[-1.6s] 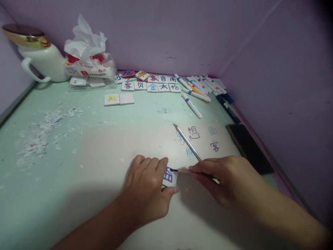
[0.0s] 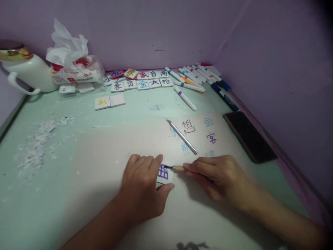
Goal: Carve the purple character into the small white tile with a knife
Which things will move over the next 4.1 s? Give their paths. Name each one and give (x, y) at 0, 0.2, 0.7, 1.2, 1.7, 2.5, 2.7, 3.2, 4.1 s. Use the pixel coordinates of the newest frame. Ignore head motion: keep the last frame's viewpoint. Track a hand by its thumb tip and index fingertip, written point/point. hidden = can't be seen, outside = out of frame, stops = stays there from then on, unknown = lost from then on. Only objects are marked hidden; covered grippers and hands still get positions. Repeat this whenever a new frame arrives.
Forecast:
wooden-handled carving tool: (193, 170) (191, 167) (193, 160) (208, 153) (204, 155) (208, 160) (209, 160) (224, 160) (219, 193)
left hand: (168, 180)/(163, 159) (167, 180)/(163, 160) (167, 181)/(164, 159) (162, 184)/(167, 156) (160, 181)/(164, 156) (164, 181)/(167, 160) (164, 180)/(167, 159) (164, 180)/(168, 159) (171, 185)/(166, 158)
right hand: (193, 172)/(183, 173) (190, 168)/(180, 167) (191, 159)/(187, 159) (202, 153)/(199, 151) (200, 154)/(197, 152) (216, 167)/(199, 154) (221, 192)/(197, 151) (220, 163)/(209, 157) (195, 187)/(185, 184)

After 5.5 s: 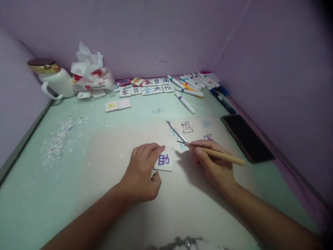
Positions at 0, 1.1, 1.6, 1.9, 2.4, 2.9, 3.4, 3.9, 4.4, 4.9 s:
wooden-handled carving tool: (212, 153) (213, 150) (200, 184) (195, 181) (198, 177) (190, 187) (190, 187) (200, 177) (205, 159) (195, 144)
left hand: (154, 173)/(167, 149) (160, 167)/(165, 151) (165, 175)/(165, 155) (164, 174)/(167, 156) (162, 174)/(167, 156) (164, 173)/(167, 155) (164, 173)/(166, 156) (163, 175)/(168, 157) (160, 175)/(167, 156) (159, 173)/(165, 152)
right hand: (194, 149)/(191, 145) (198, 148)/(195, 141) (189, 175)/(180, 175) (185, 170)/(179, 174) (180, 168)/(178, 176) (182, 179)/(176, 180) (183, 188)/(172, 180) (190, 169)/(180, 165) (198, 161)/(190, 158) (191, 146)/(184, 146)

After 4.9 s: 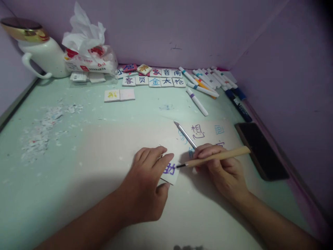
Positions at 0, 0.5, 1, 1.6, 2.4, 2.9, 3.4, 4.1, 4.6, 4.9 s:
wooden-handled carving tool: (215, 158) (214, 166) (202, 157) (198, 155) (206, 159) (204, 156) (202, 159) (216, 157) (220, 177) (228, 173)
left hand: (164, 183)/(174, 159) (171, 182)/(173, 161) stops
right hand: (209, 159)/(199, 158) (205, 169)/(201, 165) (193, 160)/(190, 160) (194, 152)/(194, 155) (197, 160)/(193, 162) (204, 153)/(200, 155) (202, 156)/(198, 158) (212, 154)/(207, 153) (214, 178)/(208, 175) (213, 171)/(212, 167)

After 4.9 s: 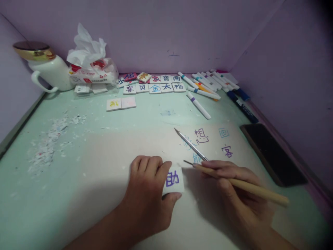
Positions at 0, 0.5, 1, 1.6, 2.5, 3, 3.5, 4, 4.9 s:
wooden-handled carving tool: (236, 183) (228, 195) (214, 145) (208, 146) stops
silver craft knife: (193, 147) (193, 147) (193, 147) (190, 148) (252, 184) (258, 239) outside (228, 245) (224, 245)
left hand: (174, 190)/(172, 170) (180, 195)/(172, 172) (176, 192)/(172, 168) (176, 192)/(172, 169) (176, 189)/(171, 167) (176, 190)/(171, 168) (179, 194)/(172, 170) (176, 194)/(173, 171) (174, 194)/(173, 170)
right hand: (220, 179)/(219, 175) (219, 197)/(209, 191) (217, 152)/(202, 143) (196, 151)/(191, 148) (229, 164)/(221, 156) (246, 220)/(222, 220) (207, 220)/(202, 217) (202, 215)/(194, 213) (200, 215)/(190, 213)

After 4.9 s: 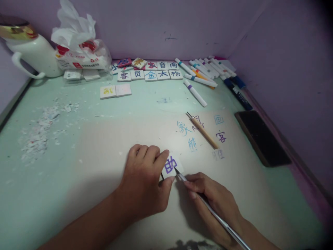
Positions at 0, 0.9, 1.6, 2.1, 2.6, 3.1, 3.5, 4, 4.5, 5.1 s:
right hand: (193, 192)/(184, 191) (196, 196)/(187, 193) (195, 195)/(185, 192) (195, 195)/(185, 192) (196, 194)/(186, 192) (193, 194)/(184, 193) (194, 195)/(186, 198) (197, 194)/(191, 198) (194, 192)/(186, 190) (193, 187)/(189, 193)

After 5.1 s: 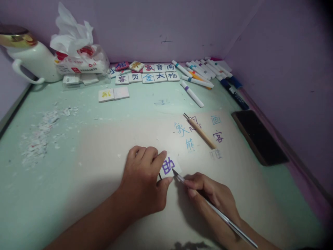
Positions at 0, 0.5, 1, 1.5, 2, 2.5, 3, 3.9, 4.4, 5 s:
silver craft knife: (214, 209) (214, 212) (231, 188) (212, 156) (213, 162) (213, 165) (214, 168) (213, 164) (207, 157) (214, 165)
left hand: (167, 175)/(167, 155) (166, 175)/(167, 156) (160, 175)/(172, 155) (172, 176)/(171, 154) (169, 175)/(175, 158) (169, 175)/(176, 159) (169, 175)/(176, 160) (168, 174)/(175, 161) (169, 174)/(173, 154) (169, 173)/(173, 153)
right hand: (191, 187)/(187, 194) (190, 188)/(187, 195) (203, 178)/(201, 174) (202, 156)/(193, 160) (196, 163)/(188, 169) (194, 167)/(188, 172) (190, 169)/(189, 175) (192, 162)/(192, 172) (196, 154)/(193, 164) (197, 164)/(191, 171)

